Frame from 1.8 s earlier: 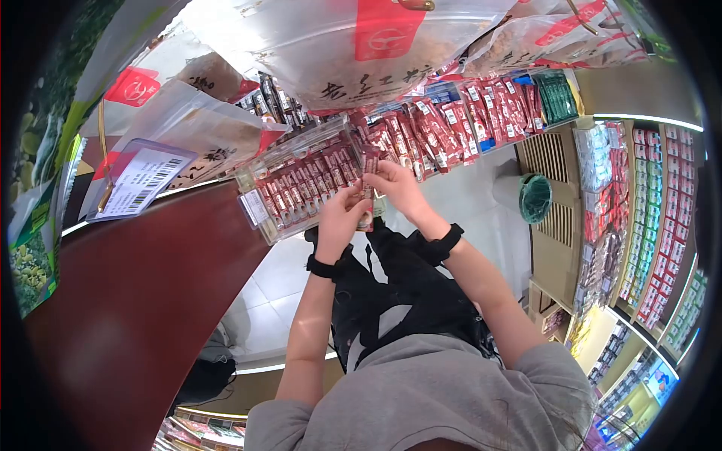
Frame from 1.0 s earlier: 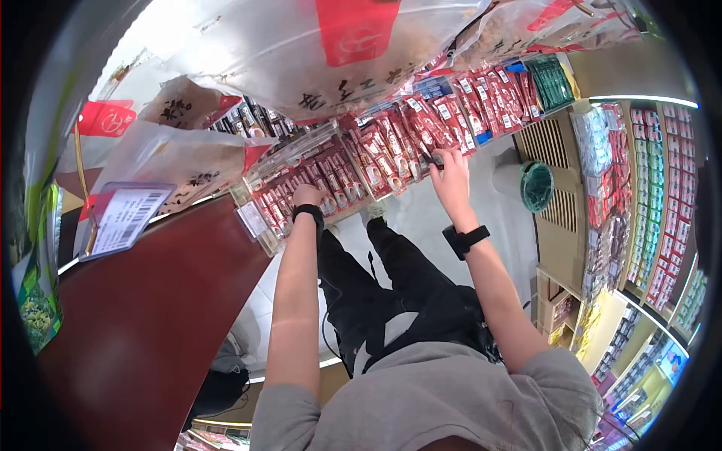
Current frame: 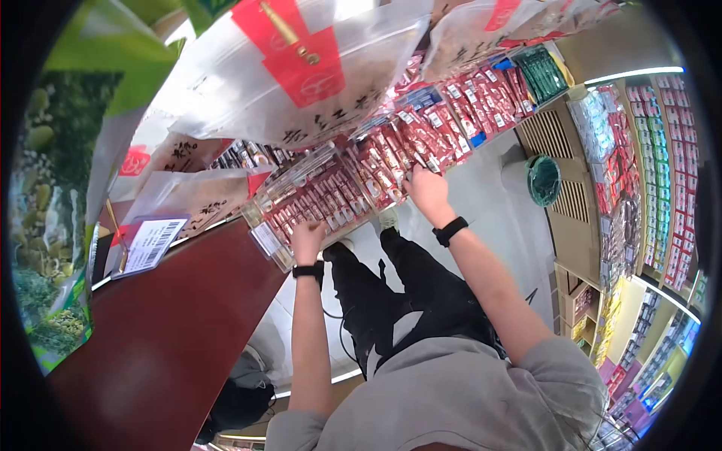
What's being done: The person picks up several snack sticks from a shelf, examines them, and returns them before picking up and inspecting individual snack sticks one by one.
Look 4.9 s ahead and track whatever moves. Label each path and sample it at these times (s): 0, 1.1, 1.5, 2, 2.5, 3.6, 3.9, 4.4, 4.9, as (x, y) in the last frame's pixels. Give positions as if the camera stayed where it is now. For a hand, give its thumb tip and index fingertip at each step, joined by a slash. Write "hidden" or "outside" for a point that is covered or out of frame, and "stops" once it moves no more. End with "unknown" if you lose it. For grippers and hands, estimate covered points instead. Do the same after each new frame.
red snack stick packet: hidden (304, 240) (314, 230) (326, 233) (326, 231) (305, 231) (297, 233) (292, 217) hidden
left hand: (324, 224)/(319, 226) (320, 241)/(325, 240) (333, 244)/(332, 240) (343, 247)/(341, 242) (342, 242)/(343, 240) (315, 238)/(320, 246) (299, 230)/(305, 227) (304, 216)/(305, 220) (317, 211)/(312, 212)
right hand: (404, 183)/(417, 177) (518, 183)/(529, 174) unknown

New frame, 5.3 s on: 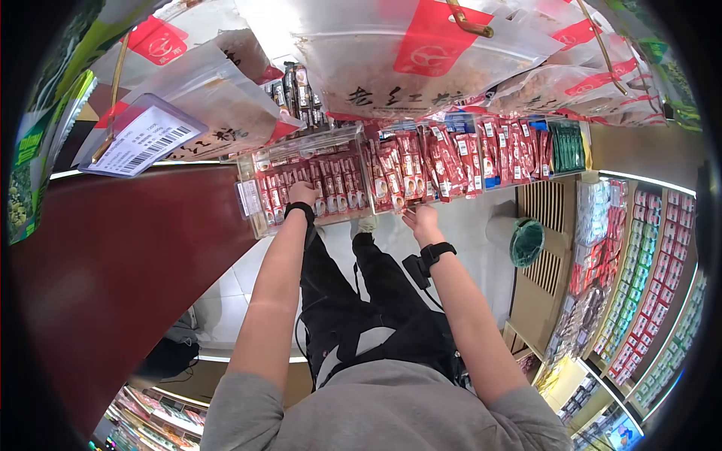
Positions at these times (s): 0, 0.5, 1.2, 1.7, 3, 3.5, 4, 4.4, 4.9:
left hand: (317, 190)/(311, 190) (314, 194)/(310, 195) (339, 200)/(339, 196) (309, 190)/(305, 197) (321, 184)/(315, 186) (288, 187)/(283, 191) (298, 189)/(291, 195) (299, 190)/(291, 195) (291, 195)/(285, 193)
right hand: (415, 205)/(411, 201) (411, 193)/(424, 184) (407, 191)/(415, 191) (374, 198)/(384, 187) (376, 197)/(380, 193) (382, 191)/(384, 180) (441, 190)/(450, 176) (434, 183)/(449, 176) (451, 195)/(449, 196)

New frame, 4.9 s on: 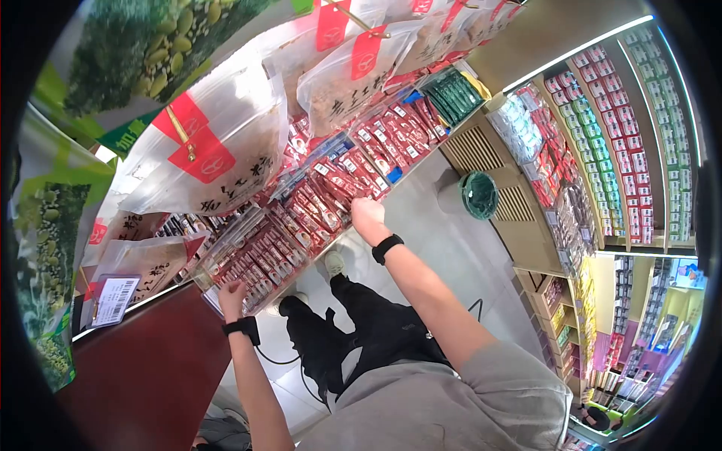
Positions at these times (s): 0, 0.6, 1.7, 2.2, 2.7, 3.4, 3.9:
red snack stick packet: (344, 197) (302, 258) (265, 316) (254, 339) (247, 304) (227, 287) hidden
left hand: (242, 282)/(238, 282) (278, 257)/(279, 249) (255, 351)/(251, 340) (252, 347)/(254, 334) (241, 322)/(241, 314) (242, 290)/(240, 292) (249, 286)/(247, 290)
right hand: (359, 210)/(359, 211) (324, 267)/(325, 262) (283, 302)/(267, 296) (253, 307)/(224, 301) (238, 275)/(238, 267) (328, 222)/(329, 215) (344, 221)/(345, 213)

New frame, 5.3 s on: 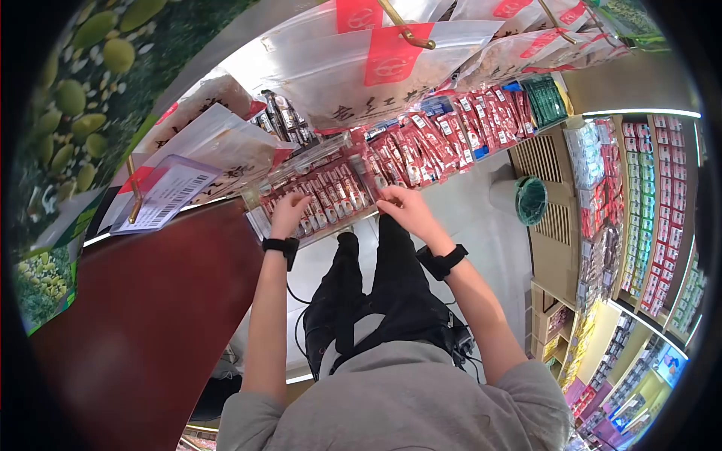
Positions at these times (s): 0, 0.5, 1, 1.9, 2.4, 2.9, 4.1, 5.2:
red snack stick packet: (368, 180) (339, 230) (334, 223) (270, 215) hidden hidden hidden hidden
red snack stick packet: hidden hidden hidden hidden hidden hidden (389, 174) (375, 214)
left hand: (307, 198)/(304, 198) (338, 231)/(348, 239) (327, 222)/(340, 223) (284, 224)/(283, 223) (289, 223)/(284, 223) (292, 223)/(286, 218) (326, 211)/(321, 195) (292, 214)/(289, 212)
right hand: (380, 206)/(381, 201) (361, 207)/(352, 193) (339, 202)/(334, 208) (364, 177)/(364, 171) (447, 173)/(449, 166) (444, 170)/(458, 152) (417, 188)/(412, 191) (371, 210)/(382, 218)

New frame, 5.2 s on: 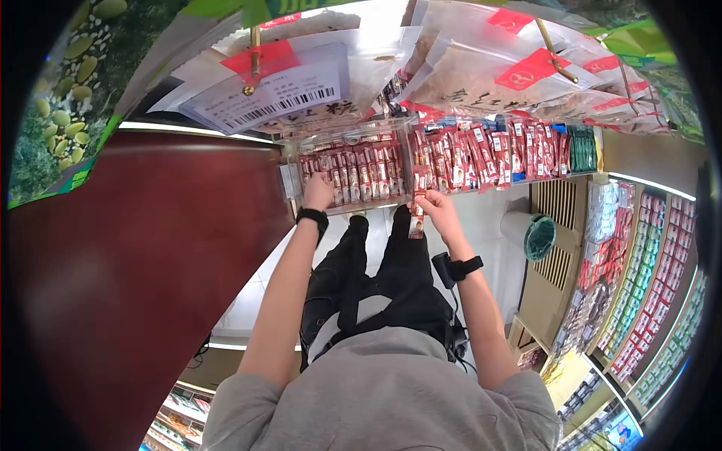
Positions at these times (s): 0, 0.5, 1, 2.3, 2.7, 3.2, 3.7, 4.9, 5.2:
red snack stick packet: (419, 202) (430, 209) (429, 203) (380, 207) (393, 193) (437, 206) hidden (427, 208) (428, 210)
red snack stick packet: hidden hidden (317, 178) (363, 204) (324, 179) (309, 163) hidden hidden hidden
left hand: (331, 179)/(327, 177) (330, 194)/(320, 194) (314, 192)/(305, 190) (363, 193)/(363, 192) (326, 174)/(325, 176) (325, 177)/(314, 171) (325, 171)/(316, 169) (337, 178)/(326, 148) (339, 179)/(325, 148)
right hand: (416, 197)/(424, 208) (429, 205)/(427, 210) (426, 205)/(426, 206) (370, 224)/(376, 223) (381, 195)/(385, 192) (432, 212)/(433, 213) unknown

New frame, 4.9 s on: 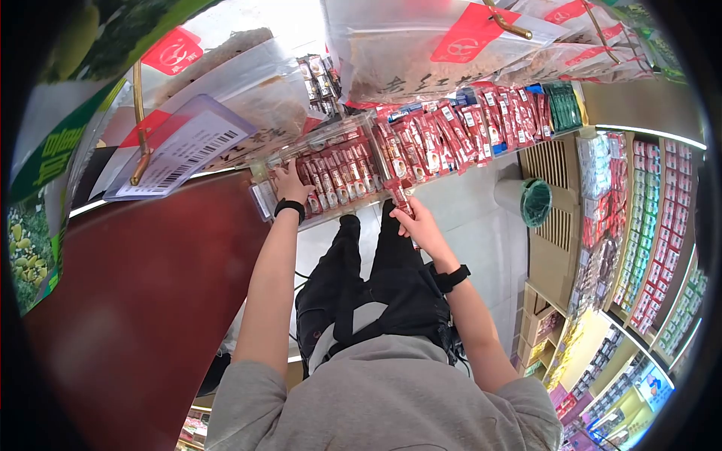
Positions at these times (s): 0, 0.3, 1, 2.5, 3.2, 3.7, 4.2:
red snack stick packet: hidden hidden hidden hidden (459, 139) (461, 146) (357, 195)
left hand: (310, 188)/(292, 160) (312, 188)/(292, 160) (301, 186)/(285, 178) (285, 179)/(281, 180) (280, 179)/(275, 178) (298, 189)/(294, 183) (347, 182)/(346, 172)
right hand: (395, 212)/(398, 208) (397, 212)/(400, 211) (395, 212)/(398, 209) (452, 173)/(452, 164) (454, 166)/(468, 156) (468, 163)/(468, 167) (387, 213)/(383, 221)

